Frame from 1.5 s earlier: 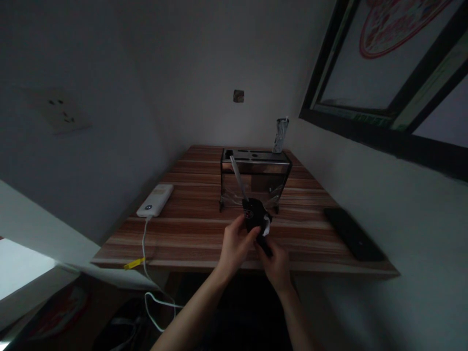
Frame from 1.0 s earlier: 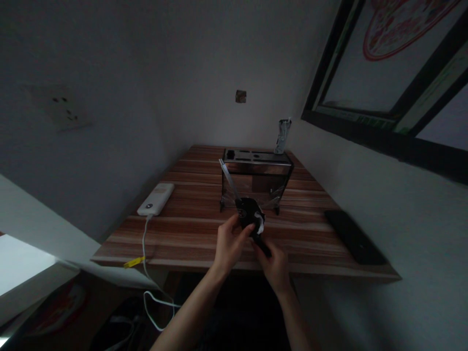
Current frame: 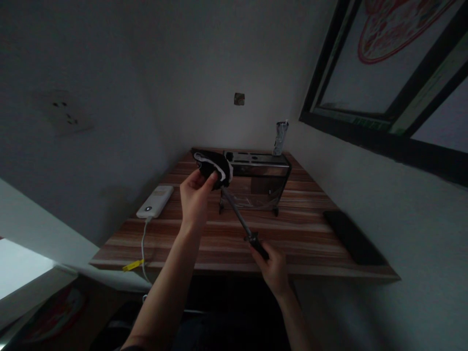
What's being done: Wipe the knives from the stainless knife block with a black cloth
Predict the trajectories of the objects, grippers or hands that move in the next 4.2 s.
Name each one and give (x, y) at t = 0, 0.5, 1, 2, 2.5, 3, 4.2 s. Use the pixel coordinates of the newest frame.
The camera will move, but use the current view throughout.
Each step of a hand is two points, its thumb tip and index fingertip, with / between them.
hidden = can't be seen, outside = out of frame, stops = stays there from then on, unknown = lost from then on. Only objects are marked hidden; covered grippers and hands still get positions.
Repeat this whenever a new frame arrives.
honing steel with black handle: (241, 216) (244, 216) (243, 188) (241, 193) (245, 215) (244, 215) (247, 196)
black and white cloth: (215, 168) (229, 176) (252, 209) (253, 214) (234, 183) (222, 161) (258, 219)
left hand: (217, 173)/(215, 167) (231, 183)/(230, 180) (255, 217)/(252, 214) (256, 223)/(252, 216) (237, 192)/(233, 186) (225, 166)/(224, 163) (259, 228)/(255, 224)

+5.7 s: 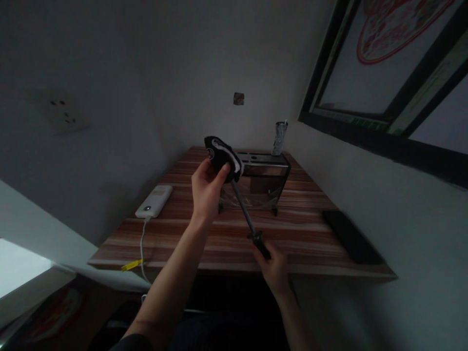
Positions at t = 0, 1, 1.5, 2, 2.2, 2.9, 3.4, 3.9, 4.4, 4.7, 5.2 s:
honing steel with black handle: (246, 214) (257, 227) (254, 194) (248, 194) (245, 191) (249, 215) (246, 213) (256, 218) (254, 195) (252, 196) (241, 195)
black and white cloth: (224, 158) (252, 201) (262, 217) (259, 216) (256, 213) (234, 171) (223, 156) (250, 189) (261, 217) (261, 220) (253, 217)
left hand: (229, 166)/(226, 161) (256, 209)/(252, 207) (261, 226)/(256, 221) (259, 226)/(254, 221) (258, 222)/(252, 217) (239, 180)/(233, 175) (229, 162)/(228, 159) (253, 198)/(249, 195) (261, 227)/(257, 222) (260, 231)/(255, 225) (254, 227)/(248, 223)

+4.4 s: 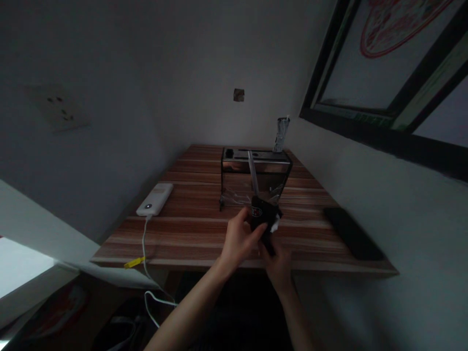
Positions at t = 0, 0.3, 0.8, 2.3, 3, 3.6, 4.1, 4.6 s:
honing steel with black handle: (257, 192) (254, 193) (243, 192) (239, 212) (236, 212) (229, 214) (238, 212) (250, 207)
black and white cloth: (265, 214) (264, 217) (256, 214) (207, 159) (193, 157) (176, 167) (219, 196) (234, 211)
left hand: (264, 224)/(260, 219) (263, 228)/(258, 222) (257, 224)/(251, 220) (213, 164)/(209, 157) (201, 160)/(197, 153) (181, 169)/(182, 162) (221, 201)/(220, 195) (229, 213)/(231, 209)
right hand: (261, 241)/(259, 242) (260, 242)/(258, 244) (257, 242)/(255, 241) (253, 245)/(254, 246) (252, 245)/(252, 244) (251, 248)/(251, 245) (254, 246)/(252, 247) (258, 242)/(256, 248)

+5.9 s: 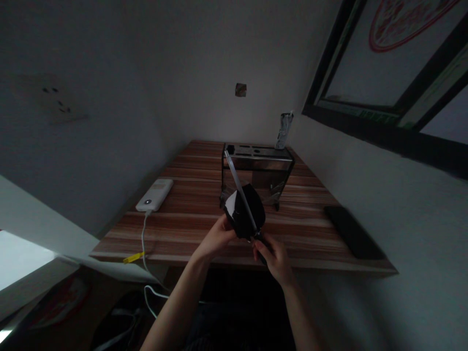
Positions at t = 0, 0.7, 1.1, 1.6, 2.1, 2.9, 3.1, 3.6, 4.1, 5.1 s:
honing steel with black handle: (247, 207) (239, 188) (233, 185) (243, 217) (238, 211) (239, 212) (241, 212) (252, 226) (239, 183) (246, 217)
black and white cloth: (245, 211) (248, 212) (244, 209) (232, 186) (208, 152) (208, 154) (219, 164) (240, 193) (251, 208) (236, 184)
left hand: (247, 231)/(245, 221) (254, 228)/(245, 207) (250, 226)/(246, 218) (237, 201)/(233, 199) (211, 166)/(208, 159) (212, 168)/(210, 169) (223, 179)/(218, 179) (245, 207)/(242, 206) (261, 231)/(254, 216) (244, 199)/(238, 192)

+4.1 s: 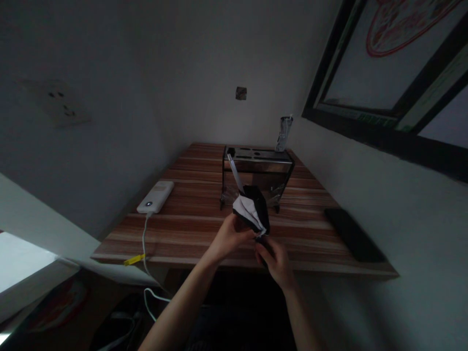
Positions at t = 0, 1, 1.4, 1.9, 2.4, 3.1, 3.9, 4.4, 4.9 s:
honing steel with black handle: (240, 185) (247, 219) (243, 213) (243, 213) (246, 214) (241, 183) (234, 190) (226, 187) (243, 219)
black and white cloth: (252, 211) (236, 187) (220, 162) (220, 160) (230, 175) (250, 209) (247, 213) (242, 210) (226, 188)
left hand: (261, 233)/(254, 218) (244, 201)/(239, 194) (227, 176)/(223, 170) (223, 172)/(220, 169) (235, 189)/(232, 182) (256, 223)/(251, 218) (254, 229)/(251, 223) (249, 222)/(247, 219) (234, 199)/(230, 195)

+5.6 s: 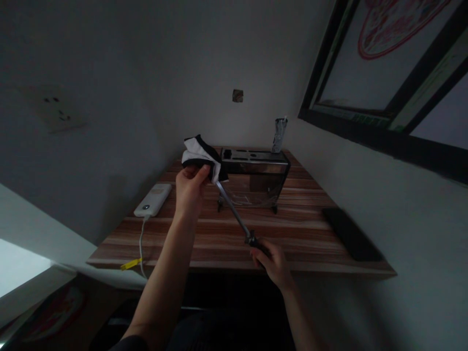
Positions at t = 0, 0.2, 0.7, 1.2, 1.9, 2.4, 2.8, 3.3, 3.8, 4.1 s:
honing steel with black handle: (236, 214) (239, 214) (245, 213) (246, 177) (241, 186) (230, 187) (244, 225) (237, 214) (242, 210) (246, 212)
black and white cloth: (203, 159) (209, 158) (230, 176) (251, 204) (249, 213) (241, 213) (228, 196) (211, 166) (219, 154) (230, 166)
left hand: (210, 165)/(205, 168) (216, 167)/(210, 172) (239, 188)/(234, 189) (256, 216)/(252, 218) (255, 229)/(252, 228) (249, 225)/(247, 224) (235, 207)/(234, 205) (217, 175)/(213, 178) (226, 165)/(223, 169) (238, 179)/(234, 181)

